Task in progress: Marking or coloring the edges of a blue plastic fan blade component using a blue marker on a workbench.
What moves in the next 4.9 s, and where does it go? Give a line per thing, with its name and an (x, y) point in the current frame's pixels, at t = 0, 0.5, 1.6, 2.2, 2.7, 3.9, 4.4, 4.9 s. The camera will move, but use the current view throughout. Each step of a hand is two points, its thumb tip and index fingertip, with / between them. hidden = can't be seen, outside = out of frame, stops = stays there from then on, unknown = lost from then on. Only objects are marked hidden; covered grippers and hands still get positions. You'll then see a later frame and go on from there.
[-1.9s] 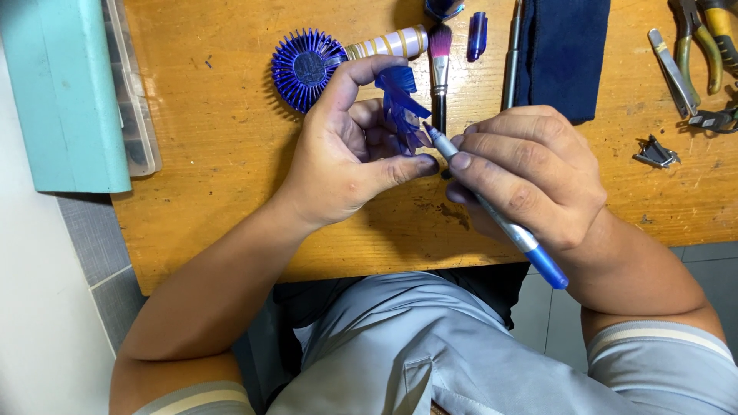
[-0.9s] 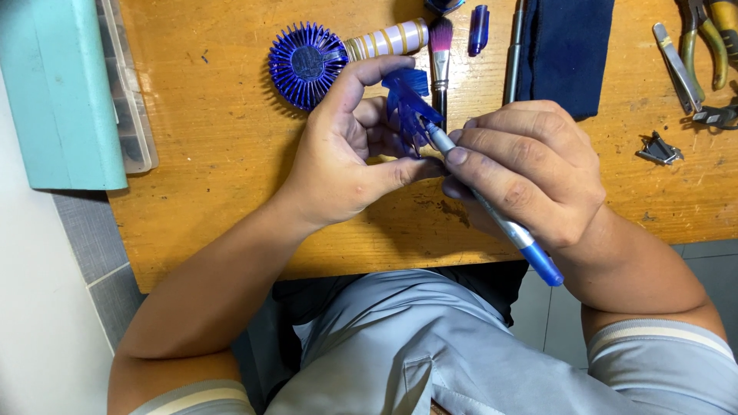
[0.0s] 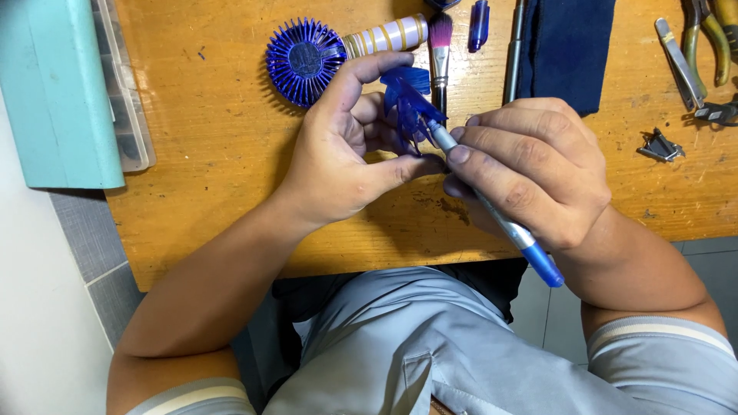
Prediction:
silver and blue marker: (495, 204) (489, 204) (502, 207) (512, 204) (512, 203) (520, 205) stops
left hand: (433, 164)/(406, 63) (436, 169)/(410, 67) (435, 168)/(420, 56) stops
right hand: (446, 179)/(451, 154) (444, 182)/(447, 157) (451, 185)/(453, 160) (454, 180)/(461, 166) (458, 181)/(461, 164) (467, 184)/(468, 166) stops

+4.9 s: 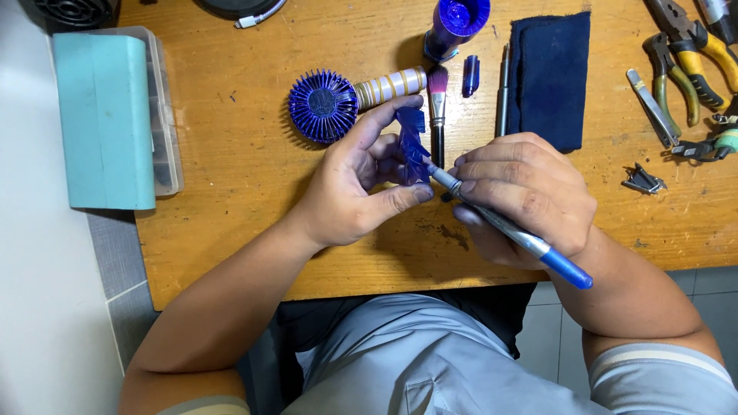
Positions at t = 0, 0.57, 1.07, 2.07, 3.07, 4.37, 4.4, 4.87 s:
silver and blue marker: (506, 224) (498, 224) (498, 225) (510, 218) (500, 177) (503, 222) (504, 223) (501, 175)
left hand: (430, 195)/(417, 102) (431, 195)/(417, 103) (434, 198)/(419, 104) (432, 190)/(414, 97) (437, 192)/(400, 108) (438, 174)/(400, 114) (437, 173)/(400, 114) (436, 195)/(398, 110)
right hand: (455, 207)/(460, 192) (452, 206)/(462, 189) (451, 206)/(459, 190) (468, 203)/(469, 185) (452, 184)/(479, 159) (456, 210)/(452, 182) (456, 210)/(452, 182) (474, 170)/(477, 165)

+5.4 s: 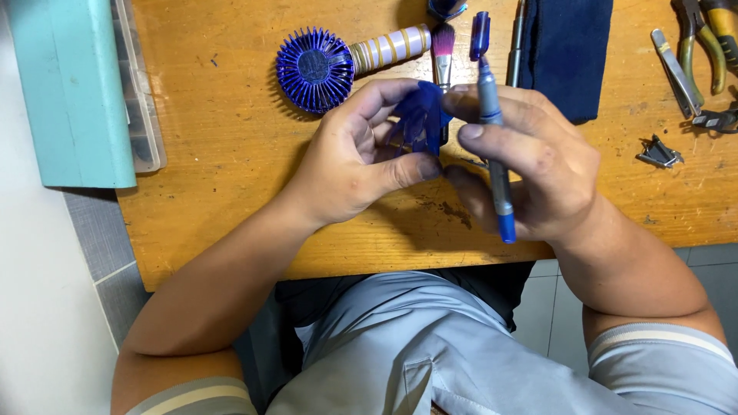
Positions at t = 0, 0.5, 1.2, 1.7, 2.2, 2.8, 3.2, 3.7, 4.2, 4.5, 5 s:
blue plastic fan blade: (422, 119) (432, 128) (413, 108) (404, 107) (405, 111) (412, 110) (411, 110) (412, 112) (419, 117) stops
silver and blue marker: (496, 149) (491, 142) (493, 197) (491, 202) (496, 201) (498, 207) (499, 207) (501, 208) (512, 210) (520, 208) (527, 210)
left hand: (433, 169)/(422, 90) (431, 184)/(434, 83) (430, 166)/(407, 75) (434, 168)/(390, 87) (439, 170)/(393, 84) (438, 176)/(397, 75) (439, 176)/(395, 72) (437, 176)/(401, 78) (436, 180)/(410, 77) stops
right hand: (455, 173)/(471, 134) (455, 164)/(464, 129) (455, 188)/(456, 155) (454, 188)/(456, 160) (454, 187)/(456, 158) (454, 195)/(457, 164) (453, 195)/(459, 165) (458, 195)/(459, 165) (463, 202)/(464, 169) (465, 198)/(466, 167) (471, 196)/(468, 166)

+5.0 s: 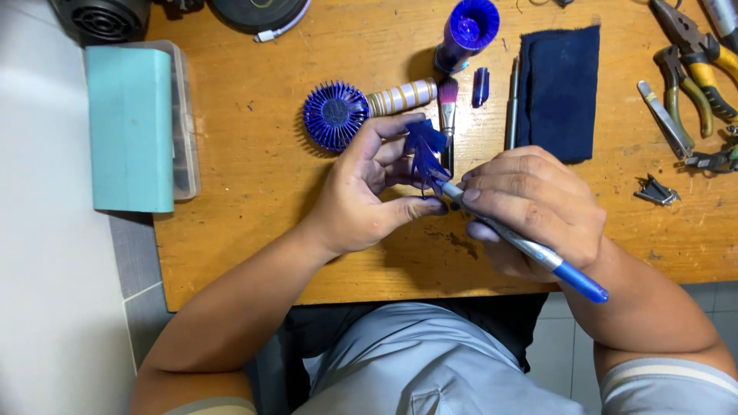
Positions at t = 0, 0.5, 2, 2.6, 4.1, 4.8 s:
silver and blue marker: (519, 239) (514, 240) (498, 239) (503, 241) (515, 243) (516, 243)
left hand: (439, 209)/(420, 124) (440, 215)/(420, 126) (436, 210)/(410, 132) (437, 214)/(413, 133) (426, 213)/(420, 142) (428, 215)/(421, 144)

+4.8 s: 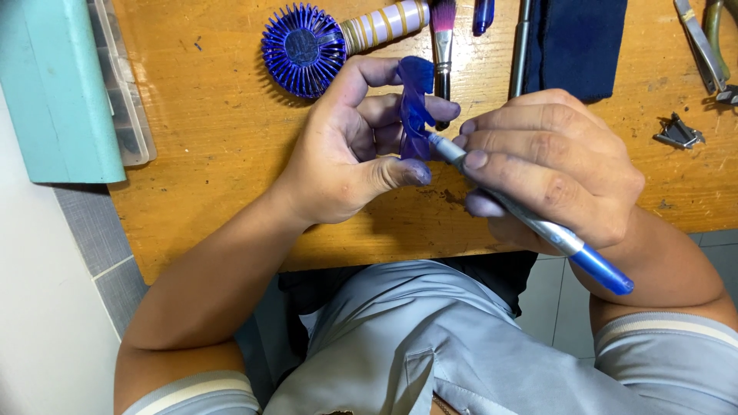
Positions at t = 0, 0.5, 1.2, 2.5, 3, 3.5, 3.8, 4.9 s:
blue plastic fan blade: (415, 110) (417, 108) (413, 105) (425, 115) (427, 130) (418, 116) (419, 111) (419, 104)
silver and blue marker: (527, 210) (528, 208) (527, 206) (509, 137) (474, 121) (577, 166) (551, 185) (538, 193)
left hand: (419, 176)/(410, 85) (424, 172)/(412, 74) (422, 170)/(406, 77) (402, 148)/(434, 73) (416, 158)/(440, 78) (400, 138)/(437, 80) (419, 164)/(423, 65) (444, 168)/(405, 50)
right hand: (467, 201)/(468, 163) (470, 200)/(467, 160) (469, 200)/(469, 161) (448, 183)/(482, 132) (415, 183)/(448, 106) (543, 177)/(527, 121) (502, 188)/(490, 144) (481, 195)/(474, 152)

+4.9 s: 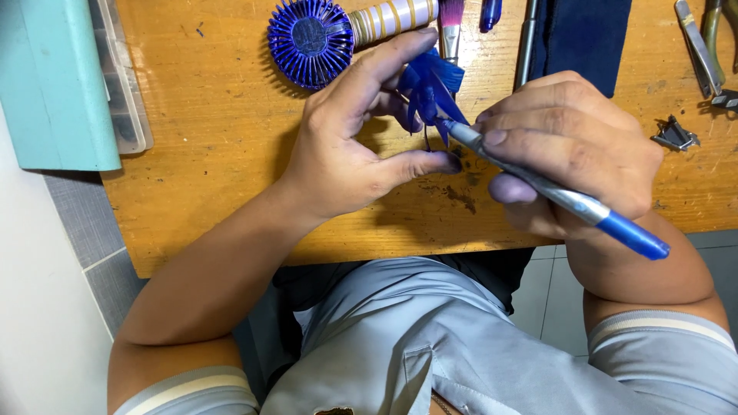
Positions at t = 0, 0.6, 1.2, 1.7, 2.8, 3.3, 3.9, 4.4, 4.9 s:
blue plastic fan blade: (430, 96) (428, 97) (427, 99) (427, 101) (429, 114) (431, 117) (427, 107) (432, 103) (429, 101)
silver and blue marker: (551, 186) (556, 185) (552, 188) (560, 187) (563, 179) (585, 172) (547, 197) (536, 210) (538, 209)
left hand: (452, 161)/(419, 40) (455, 155)/(422, 37) (454, 151)/(425, 40) (456, 154)/(422, 37) (451, 150)/(437, 57) (459, 168)/(437, 58) (449, 182)/(420, 48) (444, 179)/(418, 48) (443, 174)/(414, 48)
right hand: (495, 187)/(487, 144) (501, 184)/(490, 142) (496, 187)/(492, 141) (503, 181)/(496, 138) (499, 176)/(487, 142) (529, 167)/(508, 132) (491, 202)/(492, 148) (484, 209)/(485, 158) (484, 208)/(485, 159)

